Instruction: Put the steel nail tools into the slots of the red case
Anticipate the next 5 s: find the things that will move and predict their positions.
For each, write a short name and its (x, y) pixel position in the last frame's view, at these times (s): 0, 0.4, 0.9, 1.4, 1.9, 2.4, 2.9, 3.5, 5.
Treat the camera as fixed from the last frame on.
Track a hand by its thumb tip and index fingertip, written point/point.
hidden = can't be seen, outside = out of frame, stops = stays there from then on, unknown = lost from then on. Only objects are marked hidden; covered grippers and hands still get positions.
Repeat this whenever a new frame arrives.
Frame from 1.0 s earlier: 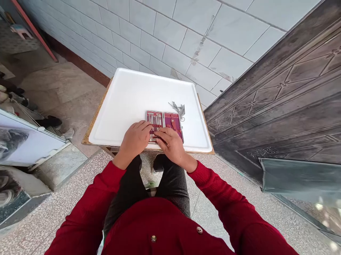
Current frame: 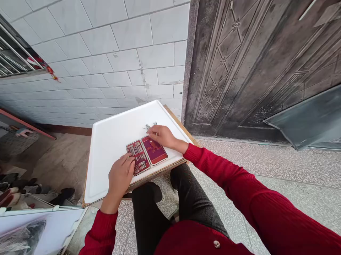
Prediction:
flat steel nail tool: hidden hidden hidden hidden hidden (153, 130) (152, 133) (152, 141) (146, 134)
left hand: (133, 161)/(135, 158) (138, 137)/(141, 141) (141, 138)/(143, 141) (142, 138)/(143, 142) (142, 138)/(144, 143) (140, 139)/(142, 143) (140, 138)/(142, 142) (140, 139)/(142, 142) (146, 133)/(150, 136)
right hand: (150, 135)/(146, 134) (158, 122)/(154, 121) (154, 123)/(154, 125) (148, 125)/(151, 127) (151, 127)/(152, 129) (151, 127)/(151, 129) (147, 133)/(145, 126) (147, 139)/(148, 136) (141, 129)/(145, 127)

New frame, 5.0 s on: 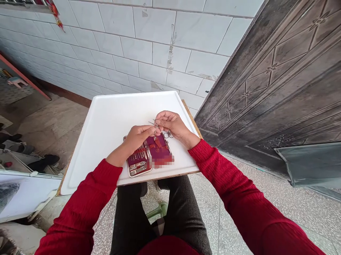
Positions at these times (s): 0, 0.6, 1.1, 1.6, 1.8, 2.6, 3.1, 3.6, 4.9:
flat steel nail tool: (156, 129) (157, 133) (160, 135) (160, 138) (160, 139) (161, 138) (163, 140) hidden hidden
left hand: (158, 128)/(160, 133) (158, 132)/(158, 138) (143, 130)/(144, 134) (143, 131)/(142, 136) stops
right hand: (153, 122)/(157, 120) (151, 124)/(155, 125) (155, 128)/(159, 127) (154, 133)/(158, 131) (154, 134)/(158, 132) (157, 134)/(158, 134) (160, 135)/(160, 137) (161, 129)/(162, 131) (167, 125)/(167, 129)

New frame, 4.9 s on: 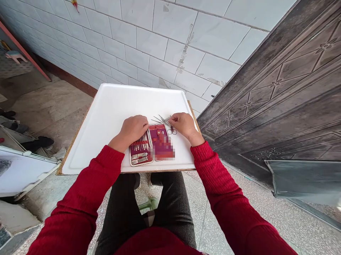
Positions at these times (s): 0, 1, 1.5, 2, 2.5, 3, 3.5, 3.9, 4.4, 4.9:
thin steel nail pick: hidden hidden hidden hidden (165, 121) (164, 117) (162, 122) (164, 125) (165, 130) (165, 133)
right hand: (171, 121)/(171, 125) (164, 121)/(163, 123) (169, 119)/(168, 122) (170, 122)/(168, 125) (169, 122)/(168, 124) (164, 122)/(164, 115) (164, 126)/(157, 114) (164, 128)/(161, 118) (162, 131)/(162, 126) (162, 132)/(162, 128)

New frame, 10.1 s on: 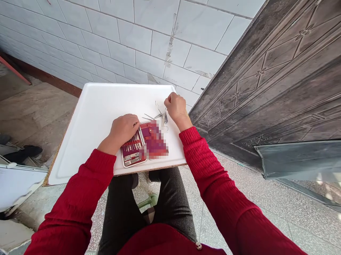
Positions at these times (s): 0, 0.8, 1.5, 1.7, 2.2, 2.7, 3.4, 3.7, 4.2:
slim steel manicure stick: (165, 113) (153, 120) (152, 123) (152, 123) (150, 126) (151, 124) hidden hidden hidden
left hand: (138, 122)/(137, 129) (143, 123)/(145, 127) (141, 119)/(142, 122) (140, 119)/(141, 122) (140, 119)/(141, 122) (139, 119)/(140, 122) stops
right hand: (169, 100)/(167, 101) (155, 110)/(155, 111) (153, 117)/(153, 117) (154, 115)/(153, 116) (153, 119)/(152, 121) (154, 123)/(154, 124) (161, 112)/(158, 115) (165, 112)/(160, 113) (164, 115)/(159, 114)

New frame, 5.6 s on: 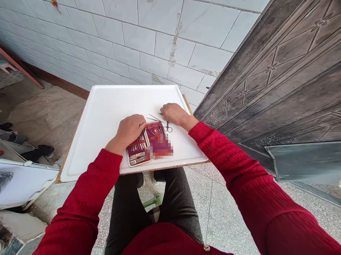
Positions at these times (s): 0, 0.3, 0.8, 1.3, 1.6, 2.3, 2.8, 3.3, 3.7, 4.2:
small steel manicure tool: (160, 114) (159, 119) (153, 124) (151, 126) (152, 126) (151, 128) (154, 125) hidden hidden hidden
left hand: (143, 122)/(144, 128) (144, 123)/(145, 128) (145, 126)/(145, 130) (145, 127)/(146, 130) (145, 127)/(146, 129) (145, 127)/(146, 130) (146, 127)/(151, 125) (147, 125)/(148, 127) stops
right hand: (165, 115)/(164, 116) (165, 118)/(163, 119) (161, 123)/(159, 127) (158, 124)/(158, 126) (158, 124)/(159, 127) (155, 124)/(155, 127) (157, 120)/(154, 121) (175, 109)/(172, 112) (171, 113)/(170, 112) (169, 113)/(167, 113)

